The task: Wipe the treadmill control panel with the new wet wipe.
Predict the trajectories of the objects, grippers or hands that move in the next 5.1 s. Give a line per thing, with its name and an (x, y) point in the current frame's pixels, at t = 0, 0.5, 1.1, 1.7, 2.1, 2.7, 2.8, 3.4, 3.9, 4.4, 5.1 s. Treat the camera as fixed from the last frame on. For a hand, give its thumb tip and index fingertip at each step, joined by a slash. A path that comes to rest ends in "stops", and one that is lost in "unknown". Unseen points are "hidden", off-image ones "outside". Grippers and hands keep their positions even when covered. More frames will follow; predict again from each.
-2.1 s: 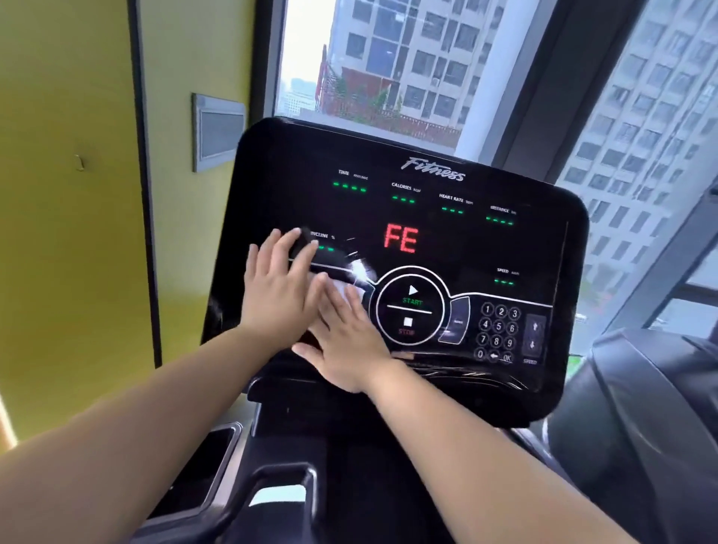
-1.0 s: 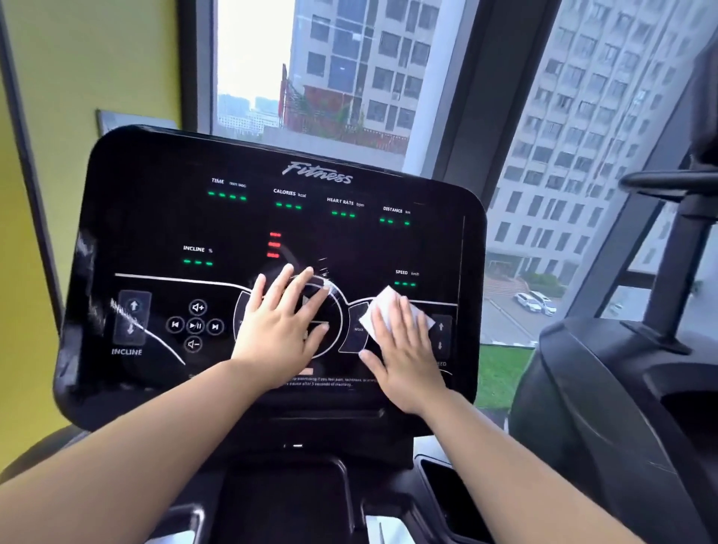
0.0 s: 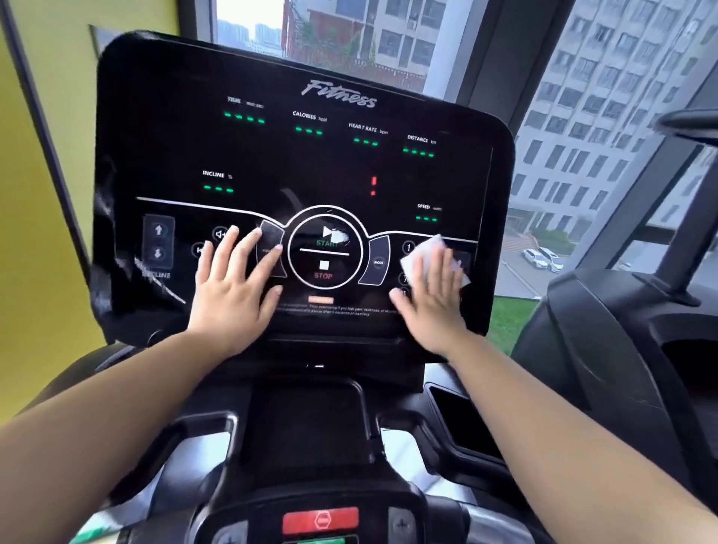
white wet wipe: (433, 264) (405, 293) (349, 283) (253, 269) (183, 284) (191, 228) (240, 184) (402, 198) (457, 191) (464, 253) (450, 311)
left hand: (277, 284)/(272, 249) (203, 292)/(197, 255) (147, 296)/(137, 261) (115, 307)/(113, 267) (119, 322)/(121, 293) (143, 281)/(144, 250) (166, 272)/(168, 244) (257, 255)/(253, 232) (312, 272)/(307, 245) (336, 310)/(332, 280) (348, 337)/(345, 308)
right hand: (386, 291)/(416, 249) (393, 326)/(388, 282) (338, 321)/(332, 285) (238, 311)/(236, 274) (173, 334)/(160, 285) (178, 276)/(165, 228) (221, 225)/(217, 175) (360, 210)/(390, 176) (420, 209)/(441, 175) (425, 276)/(450, 237) (427, 331)/(445, 292)

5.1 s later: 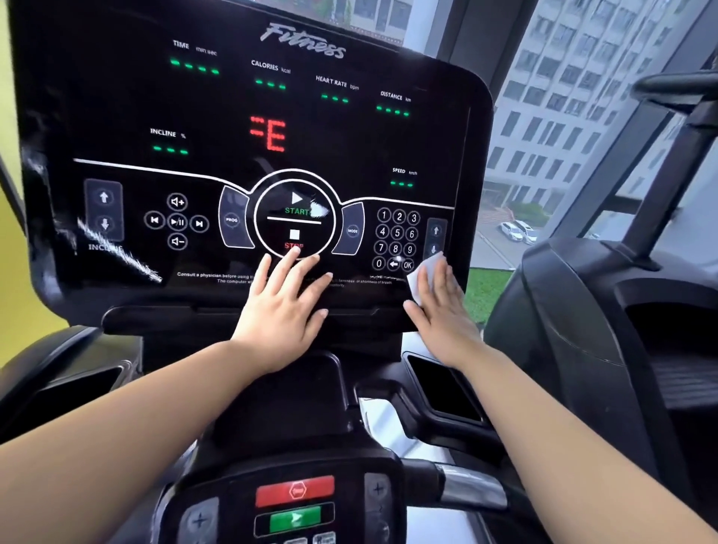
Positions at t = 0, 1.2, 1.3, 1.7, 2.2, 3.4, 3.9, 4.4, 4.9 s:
white wet wipe: (426, 279) (409, 273) (387, 266) (294, 299) (406, 370) (339, 373) (355, 369) (370, 368) (395, 372)
left hand: (323, 308)/(319, 279) (292, 304)/(291, 279) (287, 304)/(284, 279) (273, 312)/(274, 299) (336, 393)/(350, 380) (288, 414)/(305, 388) (315, 398)/(330, 372) (338, 399)/(353, 363) (356, 389)/(364, 365)
right hand: (404, 300)/(422, 261) (423, 266)/(415, 258) (402, 265)/(395, 256) (294, 297)/(294, 296) (420, 363)/(407, 356) (323, 398)/(316, 372) (353, 396)/(340, 364) (365, 400)/(359, 359) (387, 401)/(387, 365)

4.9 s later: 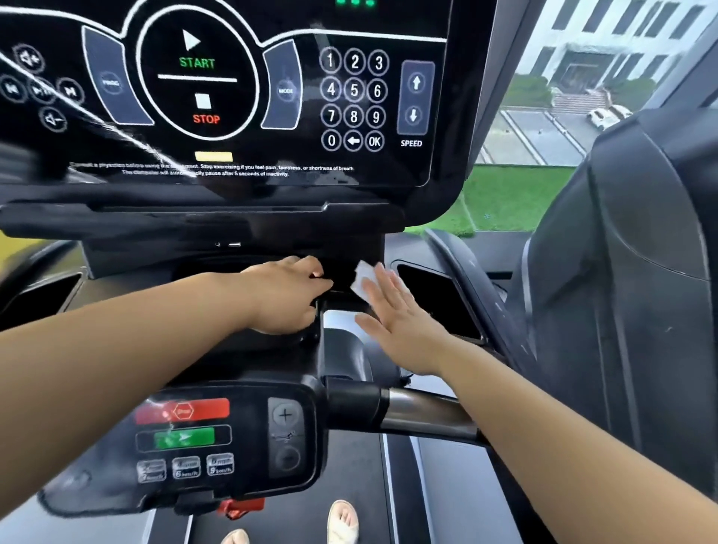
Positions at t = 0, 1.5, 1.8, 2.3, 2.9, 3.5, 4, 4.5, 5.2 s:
white wet wipe: (371, 283) (395, 306) (419, 323) (431, 333) (484, 348) (489, 347) (452, 351) (409, 339) (494, 399)
left hand: (316, 301)/(335, 275) (369, 313)/(381, 277) (386, 325)/(403, 295) (391, 334)/(408, 302) (408, 343)/(419, 324) (408, 347)/(422, 322) (398, 336)/(414, 313) (392, 319)/(404, 303) (487, 416)/(485, 380)
right hand: (356, 315)/(365, 275) (375, 323)/(382, 292) (402, 346)/(401, 318) (409, 353)/(406, 321) (475, 365)/(470, 339) (478, 367)/(483, 335) (452, 376)/(439, 338) (405, 364)/(394, 316) (518, 408)/(496, 387)

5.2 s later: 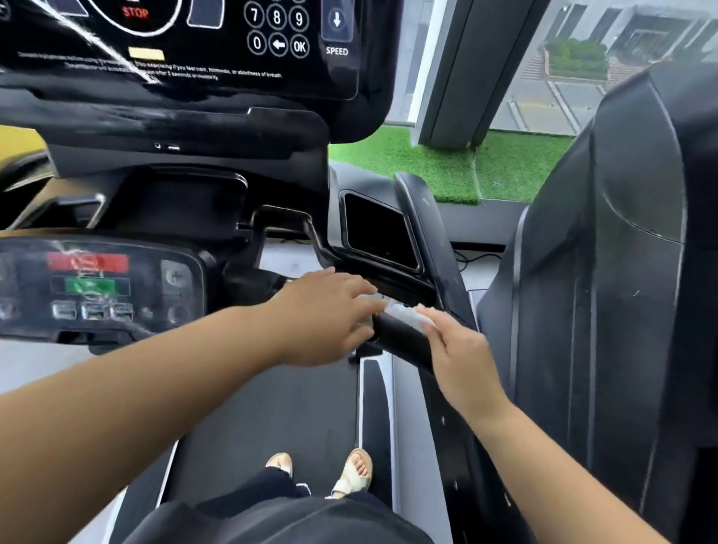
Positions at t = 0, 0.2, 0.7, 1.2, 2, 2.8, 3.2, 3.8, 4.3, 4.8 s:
white wet wipe: (405, 313) (398, 316) (409, 328) (380, 311) (422, 335) (439, 348) (441, 354) (410, 347) (434, 366) (391, 338)
left hand: (380, 315)/(394, 292) (360, 335)/(360, 321) (346, 349)/(367, 307) (352, 348)/(381, 295) (326, 356)/(352, 302) (319, 362)/(351, 309) (312, 359)/(349, 308) (318, 368)/(349, 313) (324, 366)/(374, 323) (286, 349)/(331, 294)
right hand: (424, 321)/(410, 303) (412, 333)/(408, 309) (410, 357)/(412, 321) (387, 317)/(385, 302) (417, 349)/(422, 332) (425, 368)/(440, 350) (422, 375)/(438, 354) (393, 369)/(405, 342) (408, 381)/(435, 365) (364, 351)/(391, 335)

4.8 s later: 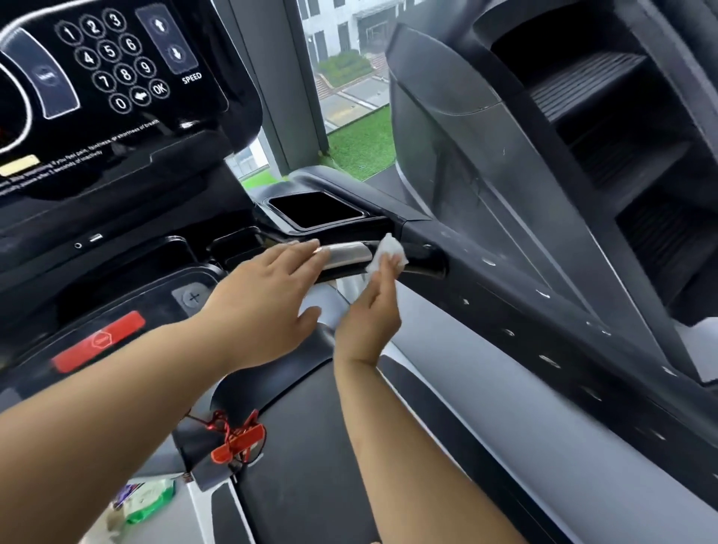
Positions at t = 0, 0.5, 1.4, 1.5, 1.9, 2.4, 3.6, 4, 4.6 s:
white wet wipe: (387, 254) (357, 250) (279, 254) (250, 262) (229, 263) (244, 256) (272, 261) (340, 251) (383, 237)
left hand: (323, 299)/(323, 241) (271, 303)/(268, 277) (217, 318)/(198, 271) (220, 317)/(203, 273) (217, 314)/(204, 273) (218, 312)/(203, 271) (227, 292)/(212, 274) (281, 277)/(270, 262) (355, 263)/(345, 262)
right hand: (376, 279)/(386, 252) (354, 275)/(356, 245) (270, 274)/(268, 248) (247, 296)/(242, 262) (225, 262)/(238, 279) (228, 320)/(238, 261) (274, 286)/(270, 253) (336, 263)/(326, 241) (374, 268)/(374, 239)

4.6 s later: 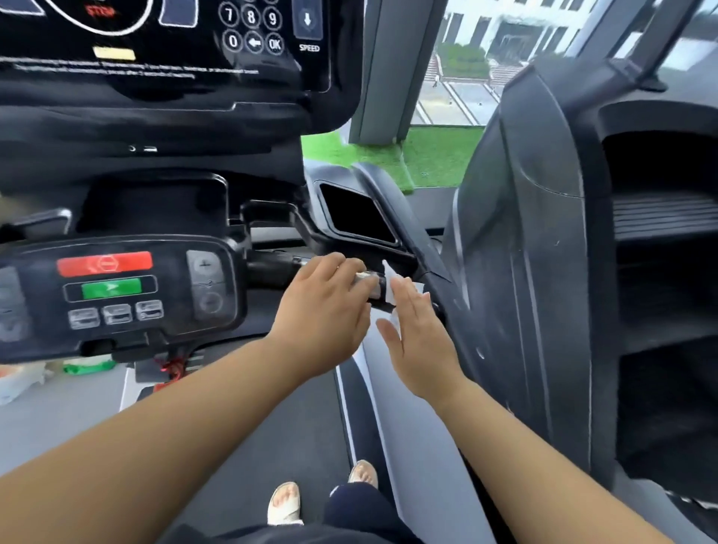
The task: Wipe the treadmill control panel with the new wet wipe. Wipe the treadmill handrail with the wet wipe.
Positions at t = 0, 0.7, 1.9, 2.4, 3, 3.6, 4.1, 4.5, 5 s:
white wet wipe: (399, 284) (425, 305) (452, 219) (444, 181) (439, 176) (387, 190) (379, 186) (359, 165) (387, 201)
left hand: (361, 299)/(354, 289) (402, 311)/(385, 298) (435, 202)/(439, 205) (440, 168)/(439, 169) (378, 181)/(378, 172) (361, 196)/(373, 172) (352, 195)/(367, 179) (354, 197)/(367, 178) (350, 189)/(368, 182)
right hand: (376, 310)/(392, 278) (420, 324)/(424, 289) (458, 211)/(463, 207) (461, 169)/(465, 160) (429, 174)/(441, 171) (390, 197)/(384, 179) (383, 199)/(377, 174) (366, 165)/(359, 159) (389, 215)/(380, 189)

